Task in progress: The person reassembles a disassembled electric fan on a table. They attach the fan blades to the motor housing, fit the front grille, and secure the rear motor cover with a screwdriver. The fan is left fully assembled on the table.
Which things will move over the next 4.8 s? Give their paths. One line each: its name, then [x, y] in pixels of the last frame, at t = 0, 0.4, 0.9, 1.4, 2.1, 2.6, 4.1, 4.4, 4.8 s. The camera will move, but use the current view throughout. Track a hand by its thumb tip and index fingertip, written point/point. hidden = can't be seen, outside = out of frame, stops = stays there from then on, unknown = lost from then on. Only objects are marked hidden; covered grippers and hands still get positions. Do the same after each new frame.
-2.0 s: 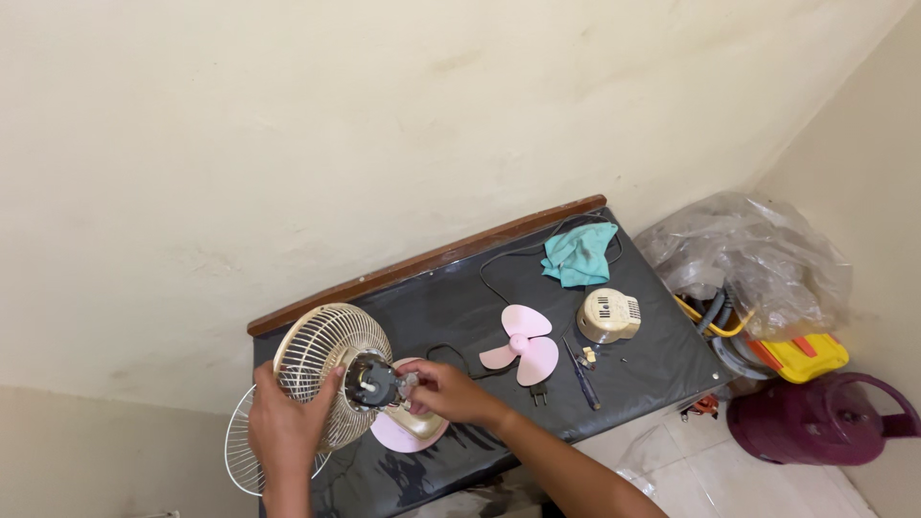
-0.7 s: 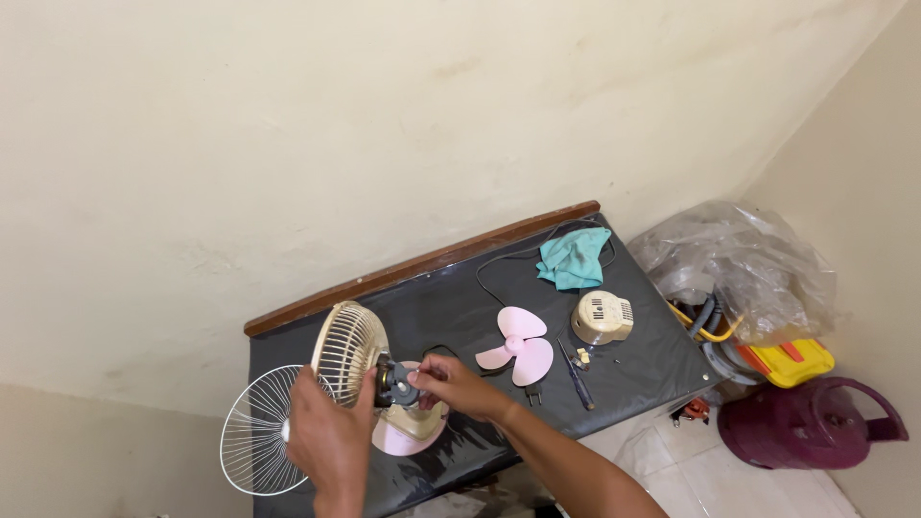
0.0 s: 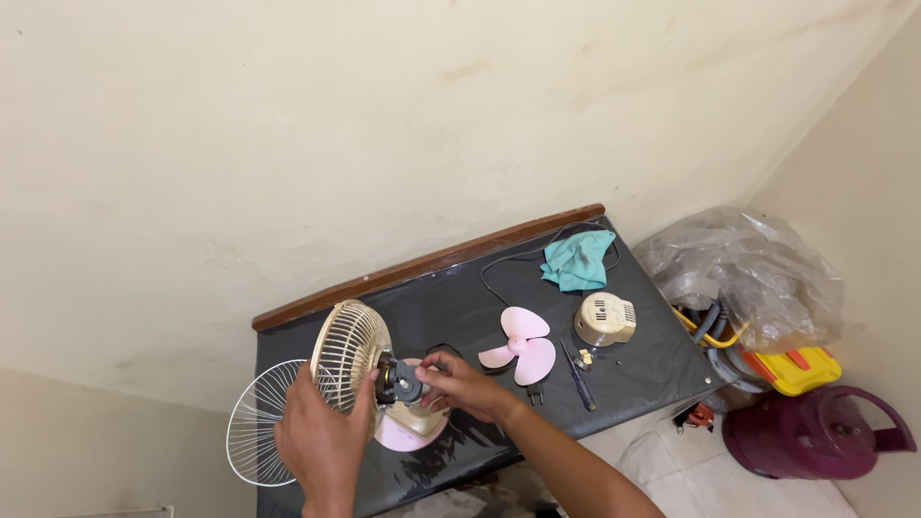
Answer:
cream table fan body with pink base: [374, 376] [371, 376] [377, 377] [404, 361] [418, 353] stops
pink three-blade fan propeller: [518, 345] [518, 345] [518, 345] [518, 345] [518, 345] [513, 342] [352, 402] [313, 433] [336, 416]
left hand: [372, 376]/[305, 367] [345, 378]/[294, 364] [371, 423]/[299, 389] [412, 424]/[350, 378] [458, 426]/[393, 378] [497, 459]/[453, 418] [388, 424]/[350, 392] [344, 440]/[309, 415] [345, 422]/[323, 398]
right hand: [420, 371]/[419, 369] [431, 386]/[431, 361] [406, 408]/[415, 383] [429, 383]/[441, 378] [461, 366]/[456, 331] [530, 353]/[542, 326] [412, 436]/[424, 445] [370, 472]/[365, 475] [398, 416]/[386, 374]

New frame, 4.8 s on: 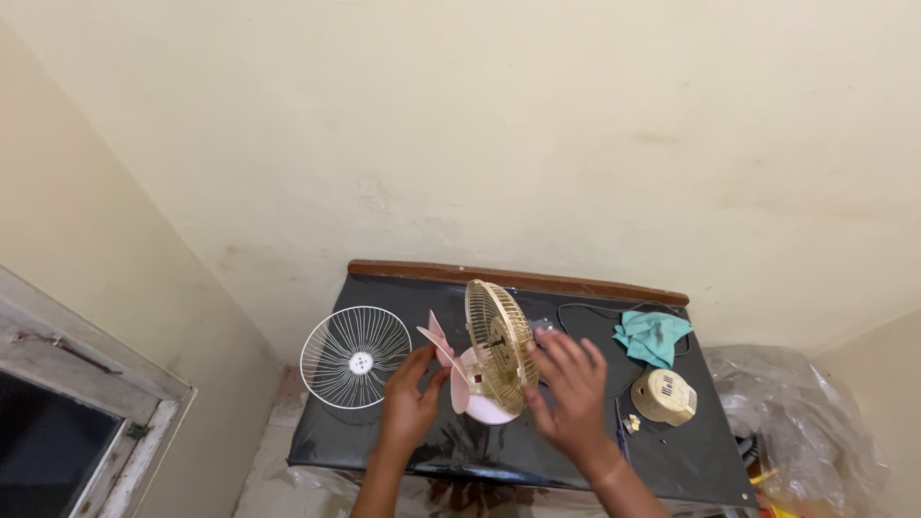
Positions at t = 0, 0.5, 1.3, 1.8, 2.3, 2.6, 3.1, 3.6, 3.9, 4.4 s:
pink three-blade fan propeller: [449, 361] [471, 356] [479, 349] [480, 343] stops
left hand: [446, 370]/[435, 343] [463, 363]/[466, 336] [472, 355]/[481, 329] [478, 351]/[482, 344] [478, 351]/[481, 347] [480, 354]/[484, 344] [475, 360]/[471, 342] [378, 382]/[323, 378] [340, 381]/[276, 421] [339, 380]/[325, 381]
right hand: [522, 381]/[530, 343] [543, 365]/[540, 319] [536, 356]/[534, 319] [537, 355]/[534, 323] [540, 361]/[534, 325] [539, 361]/[533, 327] [537, 355]/[531, 328] [542, 354]/[537, 324] [540, 351]/[537, 320] [544, 359]/[535, 322]

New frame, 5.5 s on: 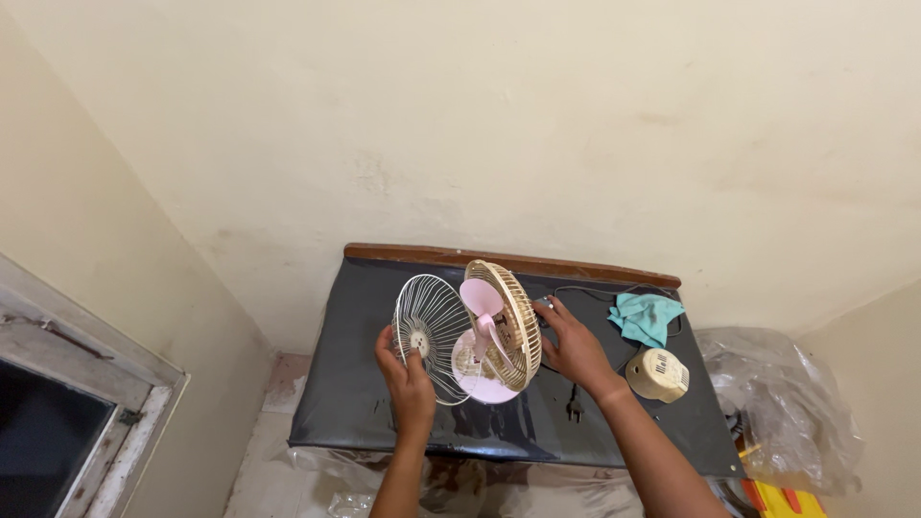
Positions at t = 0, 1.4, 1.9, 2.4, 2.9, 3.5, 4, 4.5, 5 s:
white wire front grille: [426, 341] [455, 321] [479, 324] [480, 323] [479, 321] [476, 318] [485, 322] [490, 325] [492, 326]
left hand: [411, 349]/[392, 328] [494, 330]/[433, 308] [516, 329]/[455, 304] [508, 332]/[454, 302] [498, 328]/[457, 297] [493, 327]/[459, 297] [488, 339]/[467, 307] [481, 337]/[462, 304] [476, 286]/[475, 263]
right hand: [540, 341]/[535, 303] [533, 339]/[531, 305] [535, 339]/[531, 304] [536, 342]/[532, 304] [508, 359]/[529, 305] [512, 344]/[518, 306] [506, 370]/[532, 306] stops

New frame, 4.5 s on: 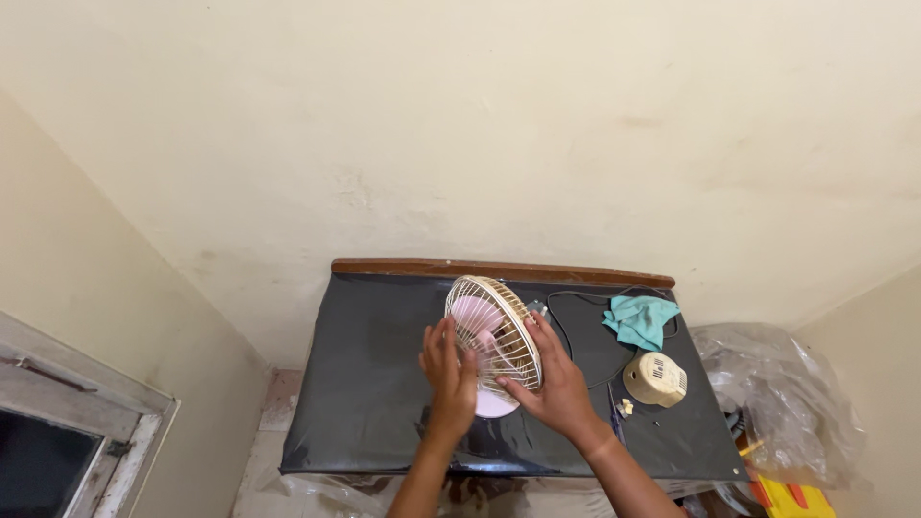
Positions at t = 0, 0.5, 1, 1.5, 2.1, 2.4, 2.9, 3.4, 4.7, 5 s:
left hand: [471, 351]/[451, 317] [464, 299]/[462, 274] [458, 300]/[457, 278] [439, 323]/[462, 317] [450, 335]/[469, 334] [458, 332]/[473, 326] [427, 341]/[468, 329] [431, 342]/[470, 324] [428, 341]/[460, 323] [428, 341]/[459, 325]
right hand: [499, 382]/[528, 318] [499, 384]/[526, 322] [497, 384]/[524, 320] [497, 383]/[525, 320] [495, 385]/[524, 323] [494, 386]/[525, 324] [493, 399]/[525, 323] [506, 403]/[543, 326] [507, 401]/[539, 355] [507, 401]/[536, 356]

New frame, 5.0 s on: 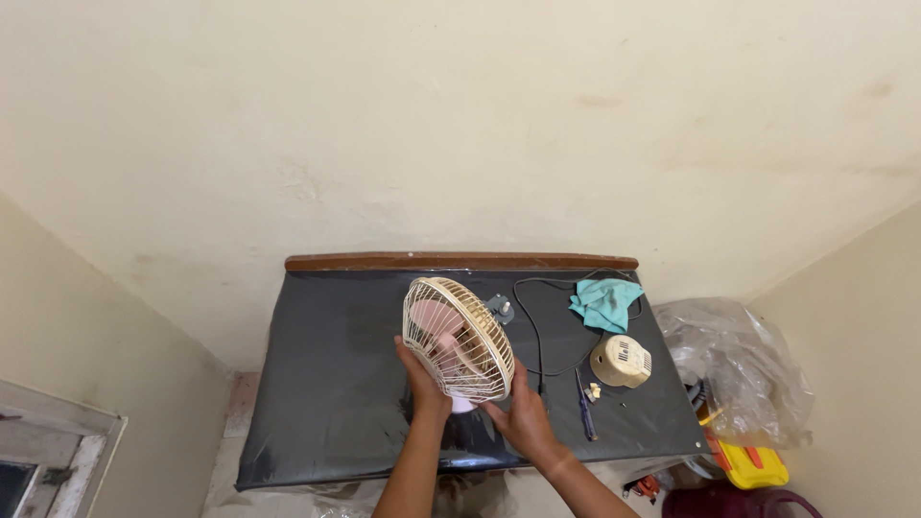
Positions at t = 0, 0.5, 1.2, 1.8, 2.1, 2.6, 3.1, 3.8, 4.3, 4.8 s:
cream table fan body with pink base: [473, 338] [474, 337] [465, 343] [459, 346] stops
left hand: [395, 343]/[427, 324] [392, 338]/[421, 330] [399, 336]/[382, 313] [410, 341]/[406, 309] [412, 324]/[411, 308] [420, 292]/[431, 283] [422, 292]/[428, 288] [425, 293]/[430, 288] [391, 287]/[411, 273] [393, 291]/[415, 296]
right hand: [478, 399]/[506, 352] [470, 403]/[512, 339] [450, 330]/[467, 288] [451, 305]/[452, 292] [452, 304]/[455, 291] [448, 309]/[449, 293] stops

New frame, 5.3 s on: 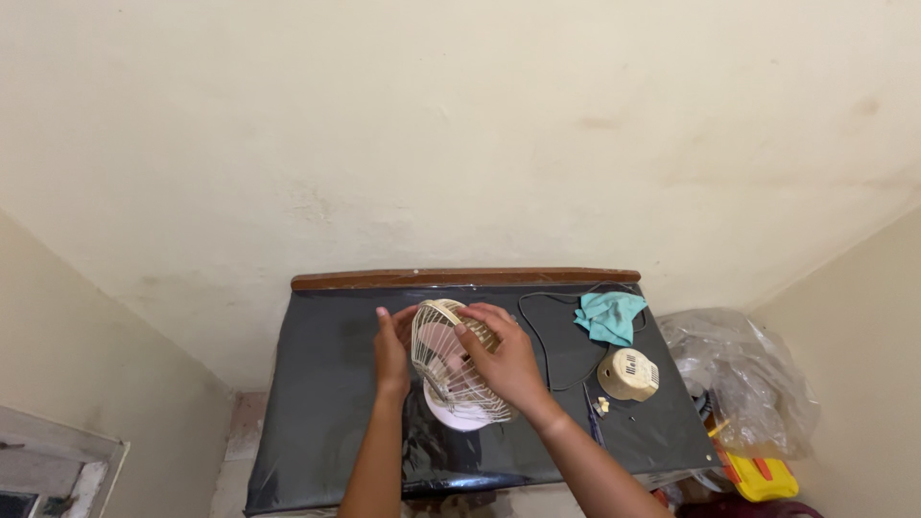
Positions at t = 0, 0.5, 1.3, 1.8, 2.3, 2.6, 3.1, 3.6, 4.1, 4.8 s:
cream plastic motor cover: [627, 374] [627, 374] [627, 374] [627, 374] [627, 374] [627, 374] [627, 374] [632, 363] [592, 333] [519, 322]
left hand: [378, 311]/[418, 308] [425, 388]/[420, 372] [459, 432]/[445, 401] [486, 457]/[483, 411] [481, 447]/[485, 403] [471, 429]/[468, 389] [473, 425]/[462, 382] [493, 455]/[494, 414] [556, 433]/[567, 394] [509, 401]/[478, 335]
right hand: [459, 330]/[459, 312] [507, 366]/[501, 337] [527, 438]/[530, 400] [551, 441]/[555, 409] [579, 443]/[583, 419] [601, 427]/[605, 408] [621, 393]/[652, 365] [624, 377]/[652, 348] [609, 341]/[611, 319] [538, 337]/[539, 302]

